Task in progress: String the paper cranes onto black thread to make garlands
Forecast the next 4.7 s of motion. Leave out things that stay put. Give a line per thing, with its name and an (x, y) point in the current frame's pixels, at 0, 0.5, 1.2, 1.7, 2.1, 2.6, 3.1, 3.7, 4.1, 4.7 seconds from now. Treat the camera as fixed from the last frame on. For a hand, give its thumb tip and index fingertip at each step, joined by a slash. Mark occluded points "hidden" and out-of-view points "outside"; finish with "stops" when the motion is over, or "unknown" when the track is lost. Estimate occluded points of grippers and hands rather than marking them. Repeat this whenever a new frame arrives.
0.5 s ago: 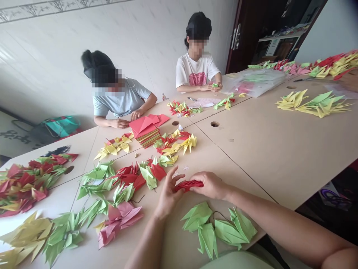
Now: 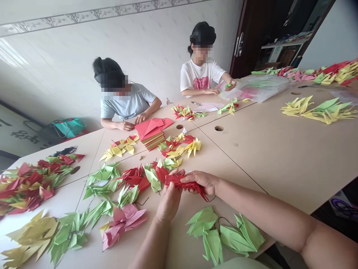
red paper crane garland: (186, 184) (179, 192) (176, 196) (174, 190) (173, 193) (179, 198) stops
right hand: (178, 180)/(181, 185) (171, 177)/(175, 183) (182, 199)/(181, 189) (186, 203)/(185, 204) (181, 206)/(181, 207) (189, 185)/(181, 176) (189, 187)/(177, 178) stops

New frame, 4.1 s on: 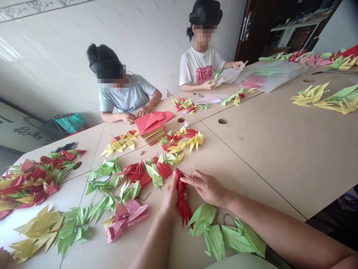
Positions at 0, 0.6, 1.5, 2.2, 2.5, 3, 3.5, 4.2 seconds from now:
right hand: (193, 184)/(179, 179) (194, 182)/(180, 177) (194, 186)/(181, 182) (193, 187)/(182, 183) (193, 189)/(182, 186) (193, 187)/(183, 185) (193, 190)/(183, 191) (192, 192)/(183, 194)

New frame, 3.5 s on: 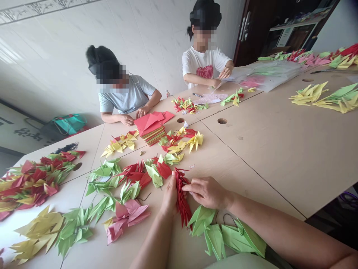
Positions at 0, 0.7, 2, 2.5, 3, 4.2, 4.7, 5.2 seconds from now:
red paper crane garland: (182, 197) (182, 196) (182, 197) (182, 197) (178, 193) (186, 178) (186, 178) (187, 175)
left hand: (175, 171)/(184, 177) (175, 170)/(183, 177) (175, 169)/(188, 181) (176, 169)/(184, 175) (167, 170)/(181, 180) (179, 176)/(177, 174) (182, 178)/(182, 176) (184, 177)/(185, 173)
right hand: (192, 190)/(183, 190) (192, 192)/(183, 194) (191, 208)/(185, 209) (189, 224)/(186, 219) (183, 205)/(187, 193) (187, 177)/(182, 173) (185, 182)/(180, 170) (188, 180)/(184, 175)

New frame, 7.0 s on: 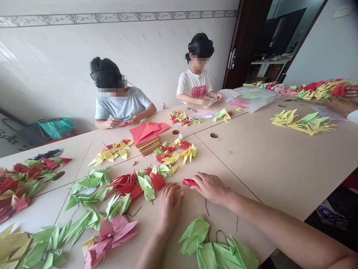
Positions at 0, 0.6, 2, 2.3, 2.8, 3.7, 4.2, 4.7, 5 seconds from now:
red paper crane garland: (192, 183) (200, 165) (228, 130) stops
green paper crane garland: (214, 248) (214, 248) (214, 248) (214, 248) (216, 228) (189, 202) (188, 201) (187, 202) (186, 189)
short scrap of black thread: (237, 223) (237, 223) (237, 223) (237, 223) (231, 218) (220, 207) outside outside outside
left hand: (182, 192)/(181, 188) (180, 189)/(180, 188) (180, 187)/(181, 187) (191, 200)/(190, 194) (202, 234)/(204, 215) (171, 215)/(169, 203) (173, 216)/(170, 204) (171, 213)/(170, 198) (167, 194)/(165, 185)
right hand: (191, 187)/(194, 183) (199, 167)/(203, 165) (232, 122)/(230, 122) (252, 132)/(248, 131) (238, 244)/(220, 219) (223, 205)/(224, 211) outside (202, 196)/(193, 187) (199, 173)/(195, 164)

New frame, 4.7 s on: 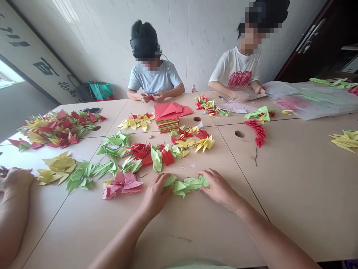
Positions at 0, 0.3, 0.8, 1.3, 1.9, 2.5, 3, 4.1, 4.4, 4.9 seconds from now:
green paper crane garland: (187, 185) (190, 173) (189, 171) (188, 172) (189, 172) (185, 178) (187, 177) (193, 176) stops
left hand: (170, 186)/(173, 175) (172, 171)/(172, 162) (168, 175)/(170, 162) (169, 169)/(165, 166) (172, 174)/(170, 166) (173, 175)/(173, 171) (172, 175)/(171, 171) (176, 174)/(174, 171) (175, 173)/(173, 171) (173, 171)/(171, 169)
right hand: (203, 185)/(197, 174) (207, 164)/(206, 154) (216, 154)/(215, 157) (220, 151)/(220, 154) (221, 152)/(223, 154) (200, 174)/(195, 163) (215, 170)/(204, 164) (194, 184)/(188, 180) (198, 178)/(194, 181) (206, 168)/(204, 162)

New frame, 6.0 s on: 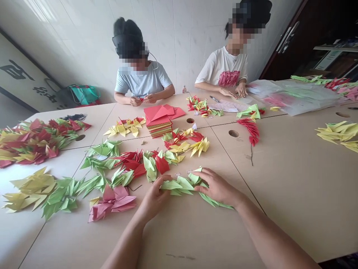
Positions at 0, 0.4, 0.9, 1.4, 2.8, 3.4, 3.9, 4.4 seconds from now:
green paper crane garland: (191, 188) (195, 205) (191, 217) (193, 218) (197, 221) (200, 218) (190, 198) (191, 209)
left hand: (170, 190)/(174, 180) (170, 185)/(175, 179) (170, 182)/(173, 177) (178, 184)/(180, 183) (179, 186)/(176, 189) (191, 209)/(189, 187) (180, 185)/(178, 186) (176, 182)/(177, 185)
right hand: (195, 186)/(191, 174) (195, 194)/(189, 184) (188, 202)/(185, 200) (182, 190)/(185, 197) (184, 189)/(191, 196) (190, 180)/(194, 187) (193, 175)/(185, 176) (189, 197)/(191, 198)

